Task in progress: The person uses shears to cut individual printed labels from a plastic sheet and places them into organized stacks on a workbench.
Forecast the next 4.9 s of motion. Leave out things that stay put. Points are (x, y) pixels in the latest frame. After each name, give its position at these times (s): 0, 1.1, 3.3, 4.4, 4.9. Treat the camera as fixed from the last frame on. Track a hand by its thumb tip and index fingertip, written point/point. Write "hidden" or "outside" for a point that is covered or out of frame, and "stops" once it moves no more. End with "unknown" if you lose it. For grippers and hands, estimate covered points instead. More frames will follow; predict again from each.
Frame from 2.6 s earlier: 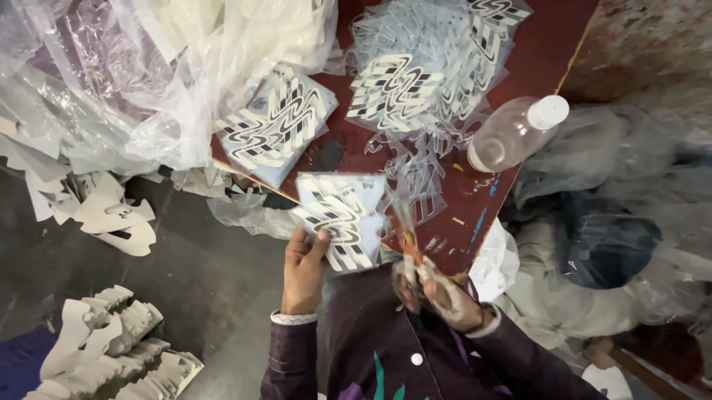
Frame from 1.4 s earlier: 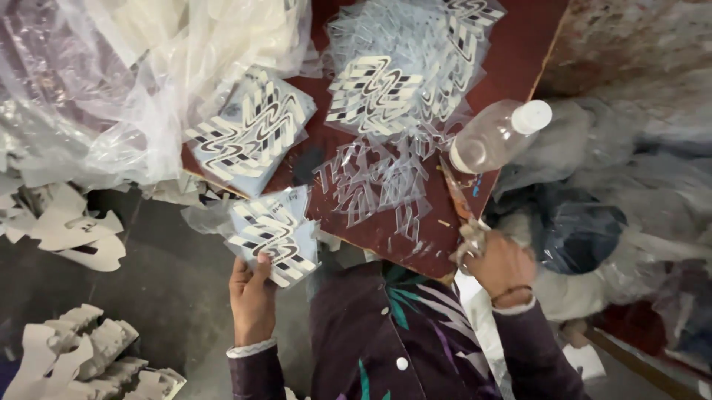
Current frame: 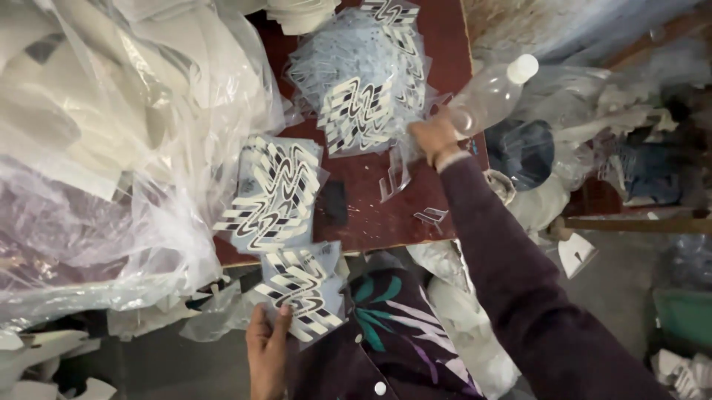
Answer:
small stack of printed labels: (303, 291) (334, 296) (368, 360) (318, 303) (387, 213)
bunch of clear plastic offcuts: (407, 153) (394, 168) hidden hidden hidden
small dark wiping pad: (332, 203) (332, 203) (332, 203) (335, 197) (491, 142)
left hand: (287, 310)/(285, 321) (319, 312)/(319, 312) (375, 392)/(362, 394) (313, 320)/(313, 325) (373, 242)/(362, 238)
right hand: (411, 126)/(426, 111) (387, 161)/(400, 147) (453, 240)/(476, 234) (350, 208)/(352, 198) (495, 153)/(505, 145)

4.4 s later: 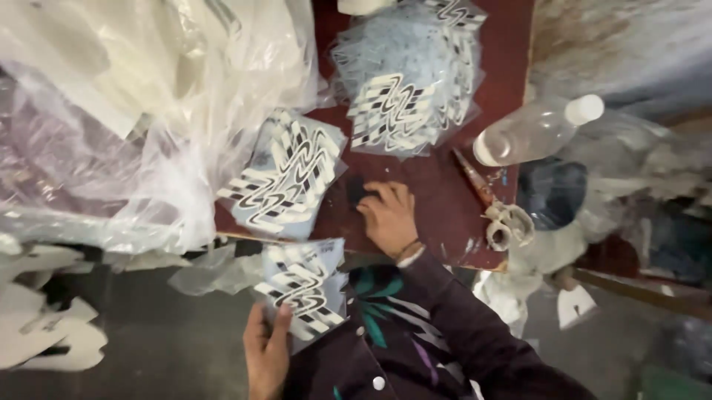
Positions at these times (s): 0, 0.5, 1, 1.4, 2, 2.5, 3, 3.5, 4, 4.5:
small stack of printed labels: (304, 289) (402, 224) (393, 208) (371, 211) (424, 213) (421, 209) (421, 216) (422, 227) stops
small dark wiping pad: (356, 190) (537, 190) (511, 228) hidden hidden hidden hidden (437, 234) hidden hidden
left hand: (293, 303)/(292, 308) (378, 248)/(368, 240) (375, 225)/(363, 223) (352, 231)/(340, 235) (403, 258)/(390, 239) (403, 272)/(400, 248) (413, 248)/(396, 227) (328, 212)/(324, 202) (411, 264)/(404, 230) (414, 271)/(395, 231)
right hand: (367, 207)/(372, 197) (537, 202)/(551, 198) (506, 228)/(510, 218) (434, 270)/(423, 259) (427, 259)/(420, 232) (410, 233)/(397, 201) (442, 252)/(433, 226) (456, 245)/(446, 236) (417, 249)/(419, 209) (416, 263)/(411, 217)

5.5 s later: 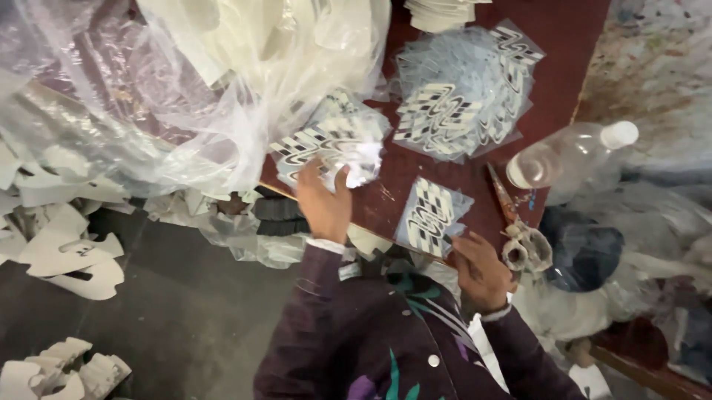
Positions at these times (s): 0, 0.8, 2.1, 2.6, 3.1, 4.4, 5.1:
small dark wiping pad: (455, 233) hidden hidden hidden hidden (624, 133) (626, 130)
clear plastic bottle with white cap: (567, 157) (567, 157) (567, 157) (567, 157) (567, 157) (573, 159) (643, 151)
left hand: (342, 175)/(330, 166) (405, 269)/(401, 239) (391, 244)/(394, 217) (399, 254)/(401, 230) (419, 231)/(405, 219) (353, 221)/(333, 208) (363, 261)/(355, 251)
right hand: (459, 248)/(457, 241) (414, 248)/(419, 207) (436, 257)/(439, 230) (415, 236)/(415, 197) (436, 271)/(423, 256) (613, 158)/(628, 130) (700, 189)/outside

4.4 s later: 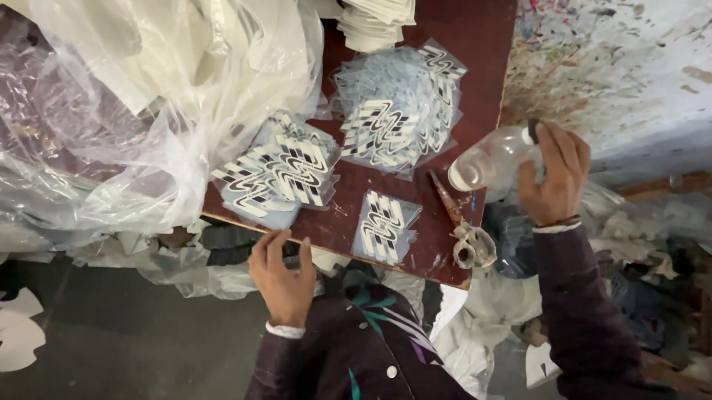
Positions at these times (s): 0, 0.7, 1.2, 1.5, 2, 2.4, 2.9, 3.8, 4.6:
small dark wiping pad: (534, 130) (535, 127) (536, 126) (536, 125) (382, 240) (388, 231) (397, 219) (401, 248) (375, 240)
clear plastic bottle with white cap: (497, 157) (552, 144) (536, 152) (494, 149) stops
left hand: (303, 239)/(280, 227) (317, 278)/(307, 269) (334, 281)/(326, 269) (358, 286)/(346, 254) (367, 288)/(354, 248) (363, 286)/(355, 249) (361, 276)/(357, 251) (333, 225)/(333, 219) (361, 275)/(356, 248)
right hand: (529, 153)/(536, 127) (598, 173)/(616, 154) (572, 169)/(595, 163) (508, 145)/(554, 123) (395, 264)/(385, 241) (380, 236)/(371, 212) (392, 261)/(385, 230) (410, 260)/(404, 254) (389, 265)/(383, 248)

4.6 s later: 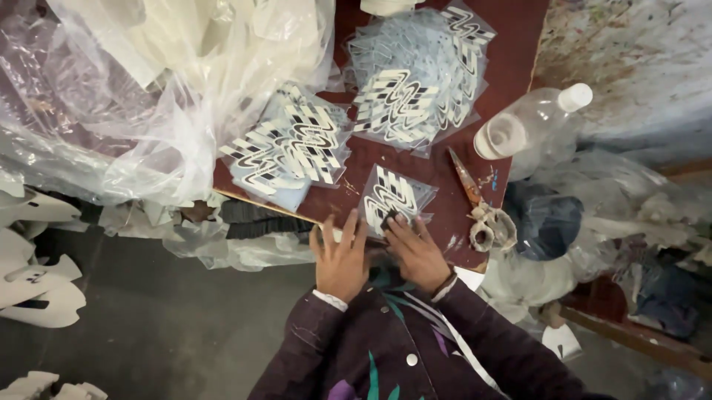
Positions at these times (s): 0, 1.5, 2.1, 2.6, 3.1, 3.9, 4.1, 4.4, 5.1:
small dark wiping pad: (390, 219) hidden hidden (379, 209) (376, 205) hidden hidden hidden hidden
left hand: (375, 254)/(370, 227) (377, 217)/(359, 195) (329, 201)/(313, 175) (363, 254)/(366, 228) (364, 258)/(365, 227) (357, 193)/(354, 199) (362, 194)/(358, 197) (369, 208)/(365, 207) (361, 211)/(362, 207)
right hand: (404, 244)/(398, 227) (394, 251)/(379, 238) (423, 235)/(418, 225) (385, 250)/(388, 202) (382, 255)/(381, 206) (339, 212)/(339, 212) (343, 204)/(345, 206) (403, 224)/(397, 211) (391, 219)/(379, 203)

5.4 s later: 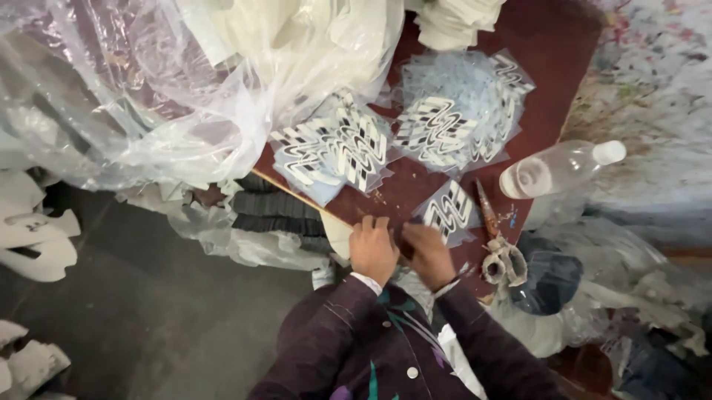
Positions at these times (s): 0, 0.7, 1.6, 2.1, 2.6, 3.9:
small dark wiping pad: (405, 234) (472, 282) hidden hidden (405, 227) (446, 263)
left hand: (390, 234)/(386, 224) (413, 235)/(407, 223) (386, 240)/(383, 212) (390, 276)/(388, 253) (388, 267)/(390, 248) (395, 266)/(399, 256)
right hand: (409, 247)/(408, 231) (487, 287)/(486, 281) (452, 242)/(453, 231) (406, 252)/(407, 219) (419, 252)/(409, 231) (465, 267)/(460, 260)

